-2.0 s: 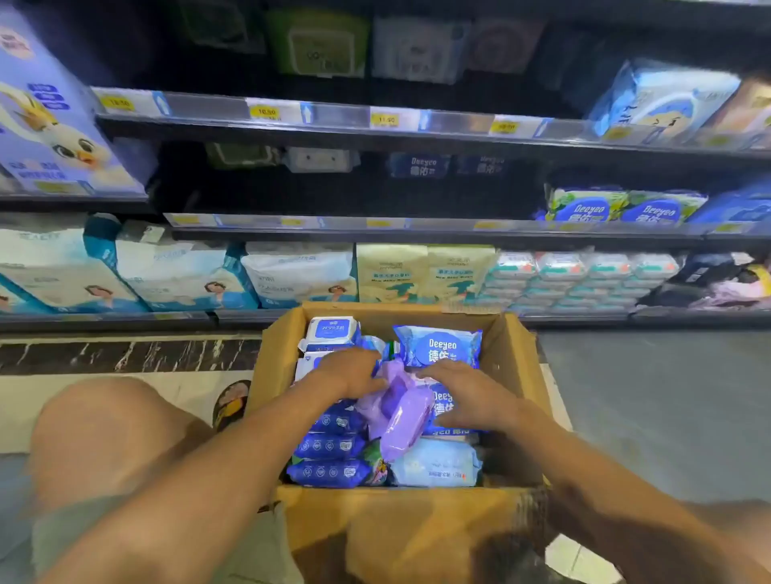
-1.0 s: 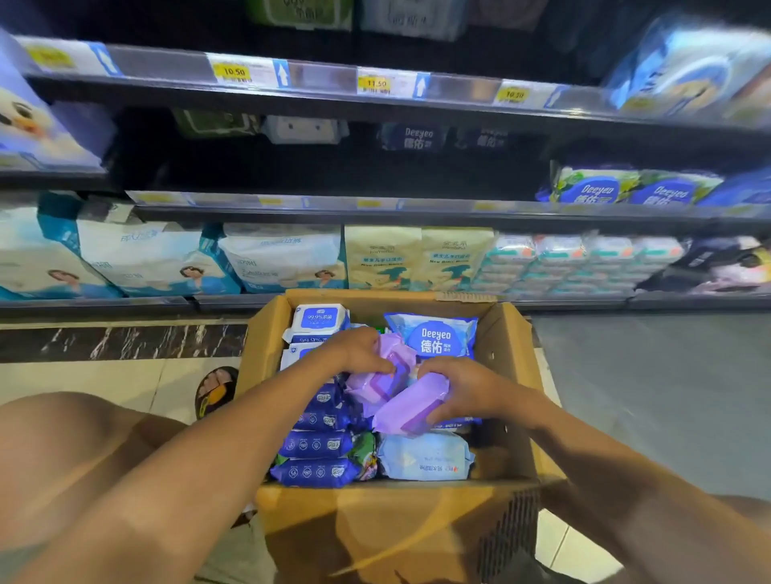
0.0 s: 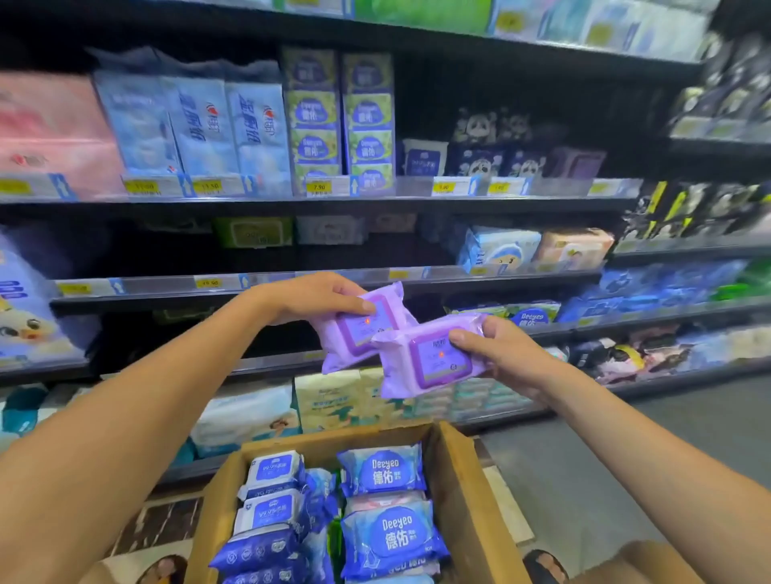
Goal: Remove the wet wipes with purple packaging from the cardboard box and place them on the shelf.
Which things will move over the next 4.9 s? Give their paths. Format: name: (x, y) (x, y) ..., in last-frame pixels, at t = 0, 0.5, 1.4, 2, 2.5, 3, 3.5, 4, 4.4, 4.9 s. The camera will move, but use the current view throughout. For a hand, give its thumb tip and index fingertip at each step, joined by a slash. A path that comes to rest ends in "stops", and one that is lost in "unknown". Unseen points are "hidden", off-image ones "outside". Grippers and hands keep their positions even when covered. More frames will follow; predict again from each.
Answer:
purple wet wipes pack: (431, 356) (555, 282) (670, 173) (611, 148) (601, 158) (618, 151) stops
purple wet wipes pack: (364, 326) (449, 261) (540, 203) (534, 201) (535, 202) (535, 203) (563, 194) (608, 174) (646, 140) (625, 139)
left hand: (374, 309)/(373, 318) (465, 242)/(463, 256) (556, 190)/(540, 200) (549, 187)/(537, 199) (548, 189)/(540, 198) (548, 191)/(540, 201) (577, 181)/(566, 192) (623, 118)/(611, 134) (598, 147)/(614, 143) (584, 157)/(607, 139)
right hand: (448, 342)/(439, 334) (561, 277)/(531, 269) (672, 188)/(665, 181) (610, 148)/(627, 130) (604, 161)/(606, 162) (593, 162)/(591, 178) (586, 183)/(573, 181) (640, 171)/(635, 158) (669, 142)/(666, 130) (643, 145)/(653, 129)

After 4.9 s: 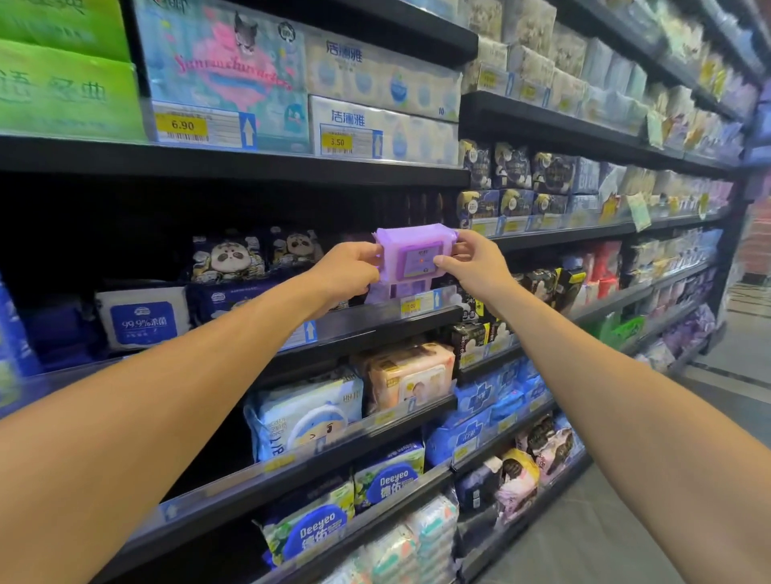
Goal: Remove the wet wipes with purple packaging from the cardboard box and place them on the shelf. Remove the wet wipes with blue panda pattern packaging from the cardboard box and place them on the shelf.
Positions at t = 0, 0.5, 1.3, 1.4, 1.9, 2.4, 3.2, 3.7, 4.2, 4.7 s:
purple wet wipes pack: (414, 253) (417, 272) (417, 281) stops
left hand: (371, 282)/(393, 256) (380, 297)/(400, 285) (387, 296)/(390, 306) (391, 299)/(385, 305) (327, 393)/(332, 328) outside unknown
right hand: (437, 257)/(442, 236) (437, 276)/(444, 254) (433, 290)/(453, 264) (429, 296)/(451, 267) (375, 390)/(393, 333) outside unknown

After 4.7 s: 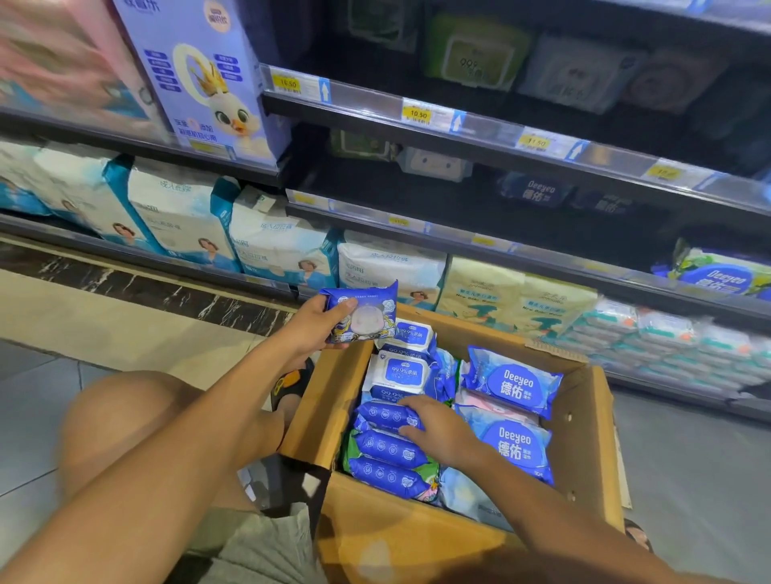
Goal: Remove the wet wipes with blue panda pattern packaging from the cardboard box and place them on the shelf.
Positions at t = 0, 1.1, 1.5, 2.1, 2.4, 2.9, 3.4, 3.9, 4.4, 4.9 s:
blue panda wipes pack: (361, 314) (496, 262) (682, 170) outside outside outside outside outside outside outside
blue panda wipes pack: (388, 415) (565, 331) outside outside outside outside outside hidden hidden hidden
left hand: (354, 300)/(352, 304) (473, 246)/(469, 258) (629, 170)/(630, 172) outside outside outside outside outside outside outside
right hand: (399, 426)/(400, 399) (626, 311)/(569, 322) outside outside outside outside outside outside outside outside

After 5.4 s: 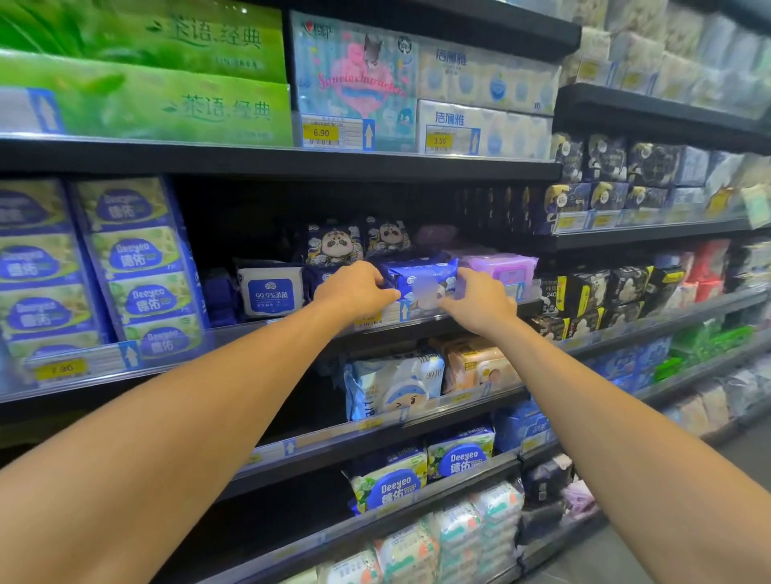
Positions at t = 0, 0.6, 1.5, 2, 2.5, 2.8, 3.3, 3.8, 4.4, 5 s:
left hand: (398, 291)/(384, 299) (272, 466)/(270, 390) outside outside outside outside outside outside outside outside
right hand: (438, 300)/(449, 283) (335, 446)/(357, 380) outside outside outside outside outside outside outside outside

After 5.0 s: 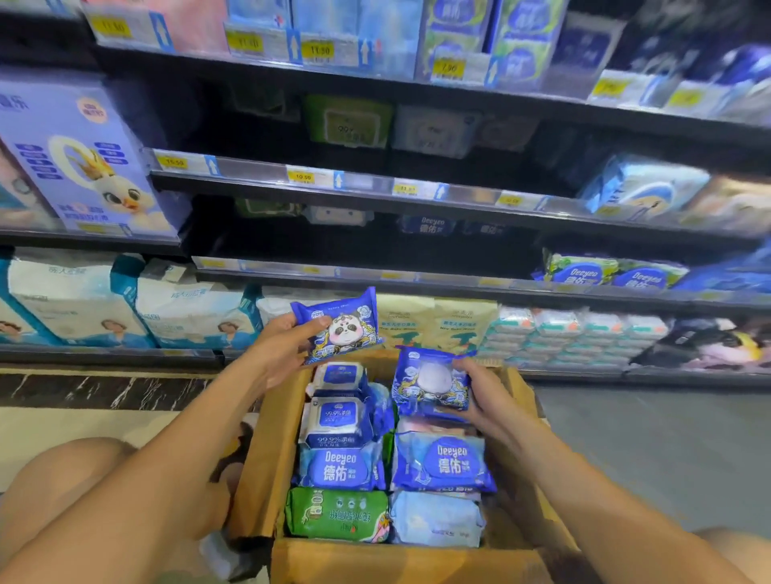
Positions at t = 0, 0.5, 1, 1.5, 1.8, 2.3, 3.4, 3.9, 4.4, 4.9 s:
blue panda wipes pack: (340, 328) (462, 203) (652, 57) (682, 42) (677, 60) (719, 50) hidden hidden hidden hidden
blue panda wipes pack: (431, 380) (560, 256) (730, 153) outside outside outside (715, 47) (698, 54) (694, 63) (690, 63)
left hand: (331, 321)/(329, 322) (457, 199)/(453, 197) (642, 50)/(632, 48) (677, 44)/(658, 34) (669, 62)/(643, 40) (728, 31)/(727, 42) (687, 44)/(685, 13) (696, 42)/(695, 21) (688, 52)/(689, 32) (642, 101)/(674, 20)
right hand: (446, 366)/(439, 373) (568, 263)/(571, 251) (740, 154)/(750, 137) outside outside outside (712, 66)/outside (714, 62)/(734, 24) (711, 71)/(725, 37) (681, 120)/(715, 57)

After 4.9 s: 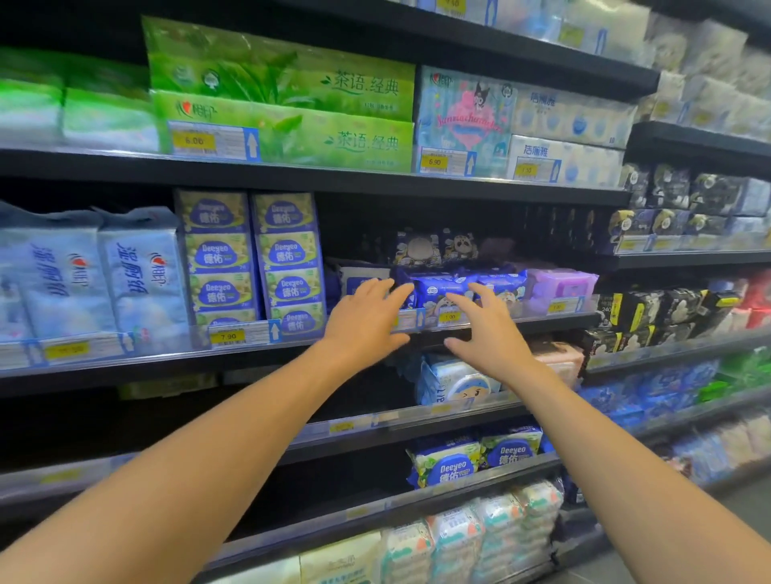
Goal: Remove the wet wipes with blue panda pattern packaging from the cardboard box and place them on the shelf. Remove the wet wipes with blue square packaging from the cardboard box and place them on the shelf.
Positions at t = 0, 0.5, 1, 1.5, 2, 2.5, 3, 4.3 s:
left hand: (409, 334)/(407, 278) (289, 534)/(294, 462) outside outside outside outside outside outside
right hand: (447, 341)/(449, 293) (376, 500)/(377, 438) outside outside outside outside outside outside

